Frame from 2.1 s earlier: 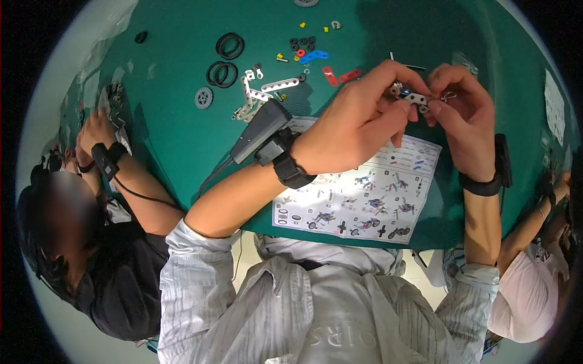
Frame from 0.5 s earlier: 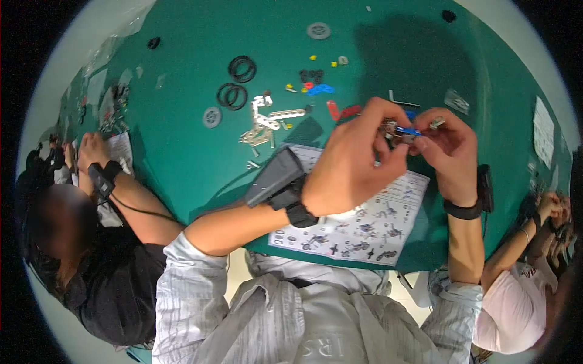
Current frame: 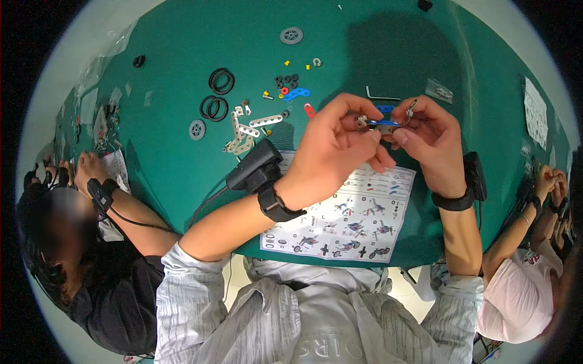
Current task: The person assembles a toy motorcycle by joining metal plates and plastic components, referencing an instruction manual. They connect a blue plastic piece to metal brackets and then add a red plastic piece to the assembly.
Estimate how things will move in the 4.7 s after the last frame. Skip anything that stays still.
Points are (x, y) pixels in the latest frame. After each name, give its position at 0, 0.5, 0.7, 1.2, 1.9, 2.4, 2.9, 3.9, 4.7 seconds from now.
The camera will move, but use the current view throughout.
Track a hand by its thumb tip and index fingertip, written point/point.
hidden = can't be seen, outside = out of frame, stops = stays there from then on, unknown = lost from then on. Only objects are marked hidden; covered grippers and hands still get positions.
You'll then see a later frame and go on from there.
left hand: (375, 134)/(379, 114) (377, 134)/(384, 121) (378, 133)/(383, 122) (380, 136)/(381, 116) (378, 135)/(385, 112) (376, 139)/(380, 119) (379, 142)/(382, 119) (382, 140)/(380, 125) (380, 140)/(379, 126)

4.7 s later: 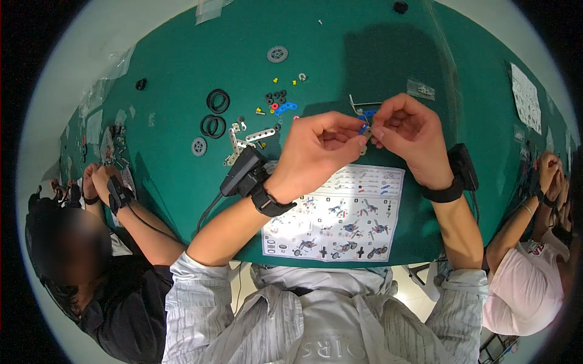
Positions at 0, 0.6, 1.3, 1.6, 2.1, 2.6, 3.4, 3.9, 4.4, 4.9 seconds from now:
metal bracket assembly with blue plastic piece: (364, 128) (341, 103) (345, 108) (350, 111) (353, 115) (355, 115) (360, 119) (358, 118) stops
left hand: (363, 142)/(362, 130) (336, 117)/(338, 103) (339, 119)/(341, 106) (344, 123)/(346, 111) (348, 127)/(349, 114) (350, 131)/(351, 117) (356, 131)/(356, 116) (354, 131)/(354, 116) (350, 126)/(349, 114) (349, 129)/(351, 113)
right hand: (375, 134)/(379, 118) (398, 110)/(399, 101) (382, 146)/(382, 139) (384, 146)/(384, 137) (387, 141)/(386, 129) (385, 140)/(381, 129) (382, 140)/(379, 130) (385, 135)/(381, 126) stops

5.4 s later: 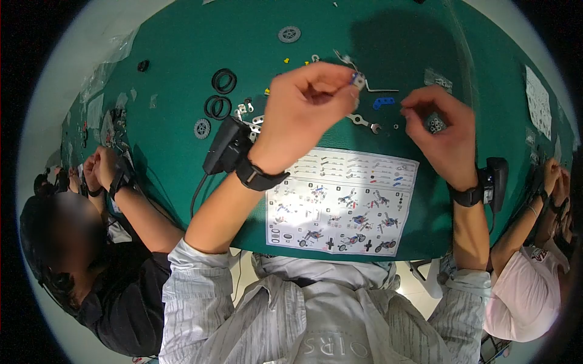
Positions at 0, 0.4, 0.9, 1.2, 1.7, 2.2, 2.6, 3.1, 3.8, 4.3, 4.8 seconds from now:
metal bracket assembly with blue plastic piece: (357, 80) (291, 36) (321, 53) (333, 63) (335, 64) (310, 45) (315, 47) (317, 47) (364, 98) (364, 102) (365, 103)
red three-hole plastic strip: hidden (328, 106) (328, 106) (328, 106) (328, 106) (328, 106) (324, 110) (340, 106) (373, 105) stops
left hand: (354, 94)/(354, 78) (286, 47)/(293, 35) (316, 66)/(317, 52) (329, 75)/(331, 63) (330, 74)/(331, 62) (307, 57)/(312, 47) (314, 60)/(314, 48) (316, 61)/(316, 48) (362, 111)/(362, 93) (361, 115)/(363, 94) (360, 116)/(363, 96)
right hand: (407, 116)/(404, 105) (395, 123)/(391, 114) (395, 128)/(391, 121) (397, 129)/(393, 122) (399, 128)/(399, 121) (352, 119)/(352, 108) (336, 110)/(336, 101) (349, 115)/(348, 102) (377, 115)/(379, 101) (379, 115)/(376, 106) (378, 115)/(375, 107)

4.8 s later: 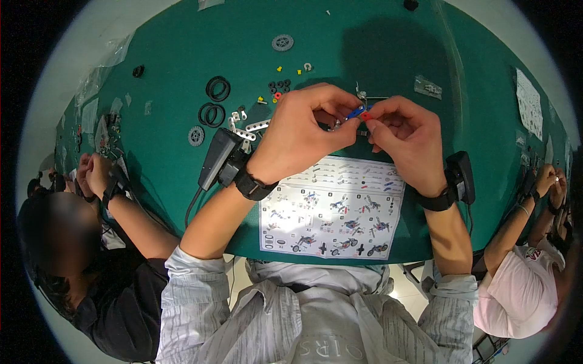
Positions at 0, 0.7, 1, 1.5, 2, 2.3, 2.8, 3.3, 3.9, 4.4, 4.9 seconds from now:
small silver screw: hidden hidden hidden hidden hidden (382, 127) (382, 126) (381, 124) (377, 115) (379, 119) (382, 122)
right hand: (369, 123)/(367, 115) (367, 124)/(365, 117) (366, 125)/(365, 118) (367, 123)/(365, 115) (367, 125)/(364, 116) (396, 108)/(392, 100) (391, 132)/(392, 127) (388, 129)/(393, 125) (384, 121)/(385, 112) (386, 124)/(387, 115) (388, 125)/(391, 117)

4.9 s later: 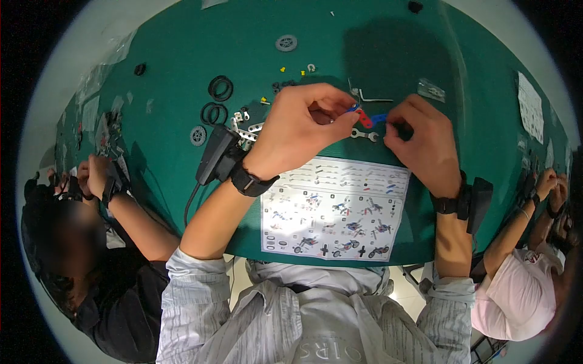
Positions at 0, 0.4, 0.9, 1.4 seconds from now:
metal bracket assembly with blue plastic piece: (354, 106) (359, 120) (365, 123) (367, 122)
red three-hole plastic strip: (363, 118) (370, 130) stops
small silver screw: (385, 125) (377, 135) hidden hidden
left hand: (350, 121)/(351, 108) (357, 131)/(359, 117) (360, 136)/(362, 119) (362, 136)/(364, 119)
right hand: (392, 128)/(395, 119) (381, 139)/(384, 128) (376, 139)/(377, 129) (375, 136)/(377, 126)

